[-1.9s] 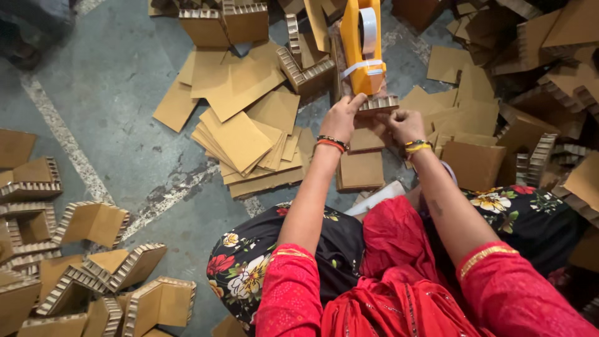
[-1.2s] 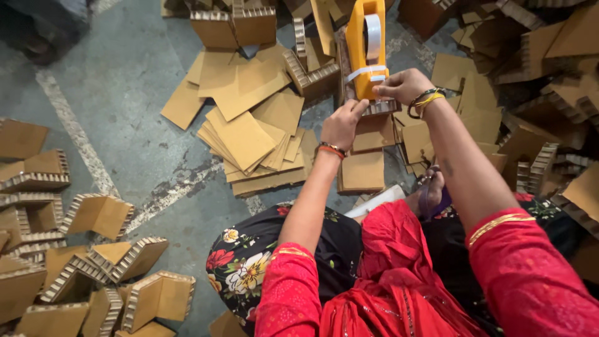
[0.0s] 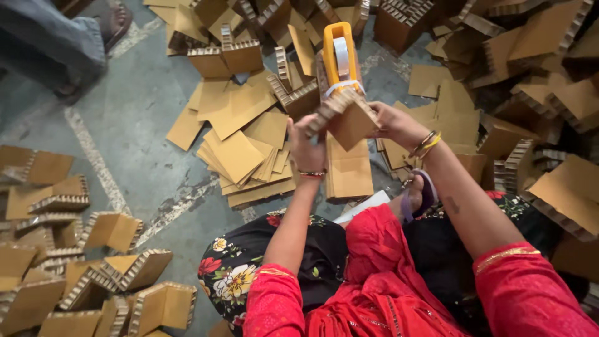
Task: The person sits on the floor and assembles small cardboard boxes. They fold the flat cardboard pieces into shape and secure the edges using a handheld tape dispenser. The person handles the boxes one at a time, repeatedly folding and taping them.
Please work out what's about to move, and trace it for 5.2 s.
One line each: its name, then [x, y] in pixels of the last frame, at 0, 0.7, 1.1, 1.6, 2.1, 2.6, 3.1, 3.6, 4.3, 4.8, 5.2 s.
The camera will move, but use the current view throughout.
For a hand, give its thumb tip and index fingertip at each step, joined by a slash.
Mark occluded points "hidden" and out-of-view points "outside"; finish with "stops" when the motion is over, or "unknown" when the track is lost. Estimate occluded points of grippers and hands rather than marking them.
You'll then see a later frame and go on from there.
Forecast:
honeycomb cardboard corner piece: [344, 117] [350, 144] [356, 139] [363, 134] [362, 138] [372, 144] [347, 130] [355, 138] [362, 131] [361, 133] [382, 135]
left hand: [323, 127]/[312, 118] [341, 148]/[343, 122] [339, 133]/[349, 122] [343, 131]/[353, 118] [342, 130]/[353, 119] [358, 155]/[369, 140] [344, 148]/[338, 109] [339, 141]/[342, 125] [345, 135]/[348, 121] [344, 136]/[350, 121] [372, 154]/[378, 144]
right hand: [376, 119]/[365, 108] [362, 141]/[360, 125] [356, 80]/[363, 83] [367, 136]/[379, 139] [360, 103]/[367, 106] [380, 125]/[378, 121] [359, 134]/[360, 119] [351, 85]/[358, 85] [365, 136]/[375, 119] [361, 117]/[366, 114] [388, 131]/[382, 124]

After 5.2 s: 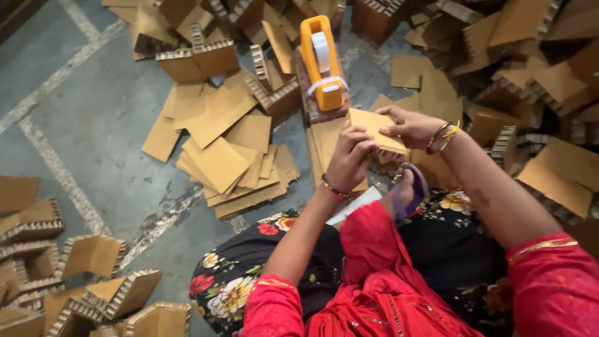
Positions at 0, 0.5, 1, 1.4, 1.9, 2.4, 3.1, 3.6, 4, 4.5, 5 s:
honeycomb cardboard corner piece: [376, 133] [373, 43] hidden hidden hidden hidden hidden hidden hidden hidden hidden
honeycomb cardboard corner piece: [524, 23] [524, 23] [523, 25] [377, 153] [352, 173] [344, 184] [346, 153] [351, 151] [351, 161] [344, 159] [343, 143]
flat cardboard sheet: hidden hidden hidden hidden hidden hidden [401, 122] [403, 86] [352, 154] [347, 165] [344, 156]
left hand: [369, 154]/[375, 144] [330, 142]/[324, 133] [337, 158]/[321, 125] [337, 157]/[318, 127] [337, 156]/[318, 129] [329, 135]/[320, 136] [326, 155]/[334, 135] [330, 149]/[339, 130] [327, 151]/[339, 132] [339, 165]/[338, 140] [323, 135]/[325, 122]
right hand: [382, 127]/[374, 120] [435, 59]/[428, 41] [517, 56]/[528, 27] [372, 145]/[374, 132] [362, 158]/[349, 151] [350, 167]/[332, 149] [380, 112]/[388, 90] [416, 79]/[421, 71] [360, 146]/[361, 116] [349, 147]/[335, 129] [351, 134]/[349, 109]

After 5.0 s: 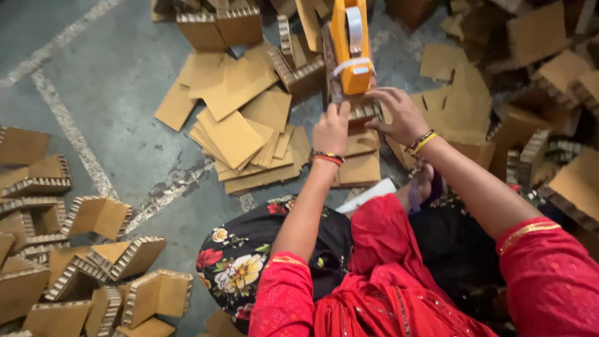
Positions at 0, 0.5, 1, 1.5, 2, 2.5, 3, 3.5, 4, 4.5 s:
honeycomb cardboard corner piece: [362, 126] [365, 124] [369, 119] [369, 128] [355, 92] [351, 107] [362, 122] [365, 118] [367, 126] [377, 122]
left hand: [341, 117]/[345, 104] [345, 114]/[349, 105] [349, 111]/[352, 102] [352, 116]/[362, 105] [332, 108]/[320, 100] [326, 139]/[309, 136] [349, 117]/[353, 100] [347, 114]/[355, 95] [348, 111]/[361, 100] [362, 127]/[373, 113]
right hand: [371, 118]/[373, 91] [366, 83]/[370, 94] [379, 113]/[393, 102] [373, 105]/[375, 101] [385, 86]/[376, 78] [373, 109]/[372, 86] [376, 75]/[373, 68] [380, 113]/[381, 120] [371, 101]/[375, 89] [388, 105]/[386, 103]

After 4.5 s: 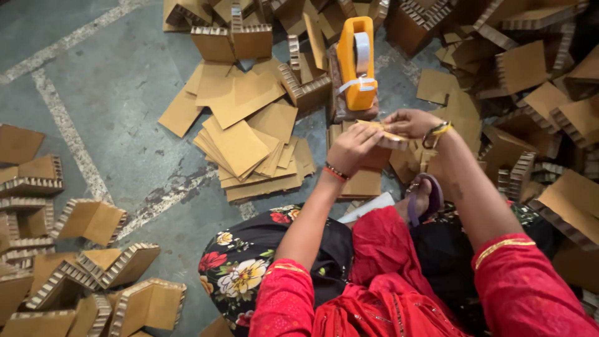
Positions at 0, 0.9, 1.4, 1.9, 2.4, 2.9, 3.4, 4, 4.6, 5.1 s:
honeycomb cardboard corner piece: [379, 142] [354, 129] [365, 133] [370, 131] [371, 132] [374, 148] [394, 139] hidden hidden hidden
honeycomb cardboard corner piece: [521, 67] [521, 67] [521, 67] [521, 67] [521, 67] [521, 67] [521, 67] [521, 67] [445, 77] [369, 171]
left hand: [368, 147]/[379, 134] [339, 131]/[340, 112] [359, 137]/[359, 122] [354, 135]/[358, 121] [359, 138]/[360, 123] [362, 143]/[364, 133] [374, 137]/[365, 117] [351, 143]/[349, 126] [349, 154]/[341, 121] [344, 152]/[335, 125]
right hand: [387, 128]/[385, 126] [370, 121]/[370, 114] [365, 96]/[372, 103] [369, 140]/[382, 151] [367, 132]/[363, 123] [370, 128]/[368, 127] [400, 122]/[391, 116] [466, 74]/[475, 56] [462, 92]/[481, 87] [386, 163]/[383, 151]

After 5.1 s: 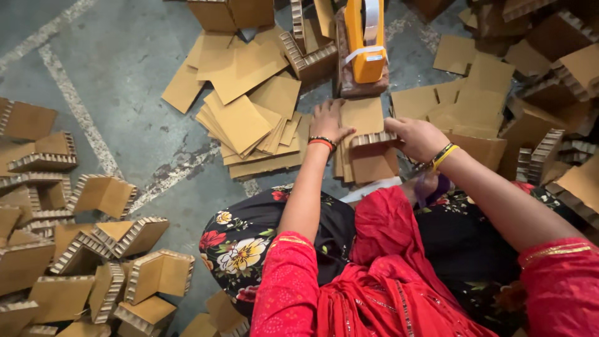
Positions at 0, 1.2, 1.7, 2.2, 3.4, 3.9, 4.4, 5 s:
honeycomb cardboard corner piece: [373, 153] [375, 130] [374, 130] [371, 139] [372, 139] [366, 135] [366, 130] [374, 114]
flat cardboard sheet: [489, 82] [480, 73] [489, 25] [376, 134] [373, 146] [369, 147] [368, 143] hidden
left hand: [351, 131]/[342, 101] [353, 123]/[365, 107] [354, 123]/[367, 108] [365, 122]/[375, 106] [356, 126]/[361, 108] [363, 140]/[362, 111] [365, 130]/[365, 106] [357, 106]/[369, 89]
right hand: [393, 143]/[390, 131] [460, 85]/[501, 59] [503, 24]/[502, 28] [393, 133]/[379, 100] [374, 131]/[368, 103] [377, 122]/[370, 106] [376, 120]/[369, 102] [387, 56]/[387, 64]

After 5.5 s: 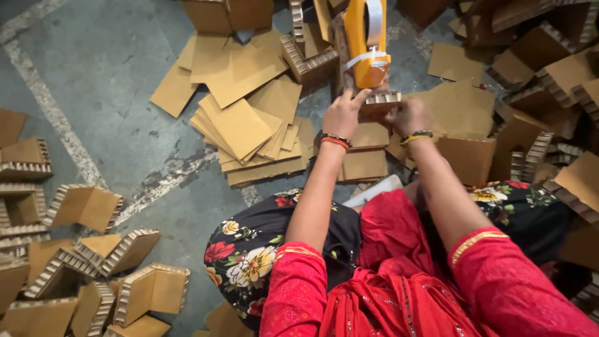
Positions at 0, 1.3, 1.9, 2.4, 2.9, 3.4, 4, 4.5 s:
honeycomb cardboard corner piece: [376, 114] [340, 80] [364, 119] [367, 118] [368, 115] [374, 122] [386, 126] [364, 103]
left hand: [352, 107]/[368, 91] [329, 94]/[304, 90] [364, 123]/[357, 89] [357, 117]/[359, 97] [357, 113]/[363, 95] [358, 107]/[371, 95] [387, 136]/[397, 127] [357, 114]/[363, 79]
right hand: [386, 117]/[399, 107] [361, 119]/[365, 91] [378, 118]/[376, 98] [376, 48]/[378, 47] [373, 120]/[380, 130] [377, 87]/[377, 82] [391, 107]/[387, 96] [370, 109]/[372, 94]

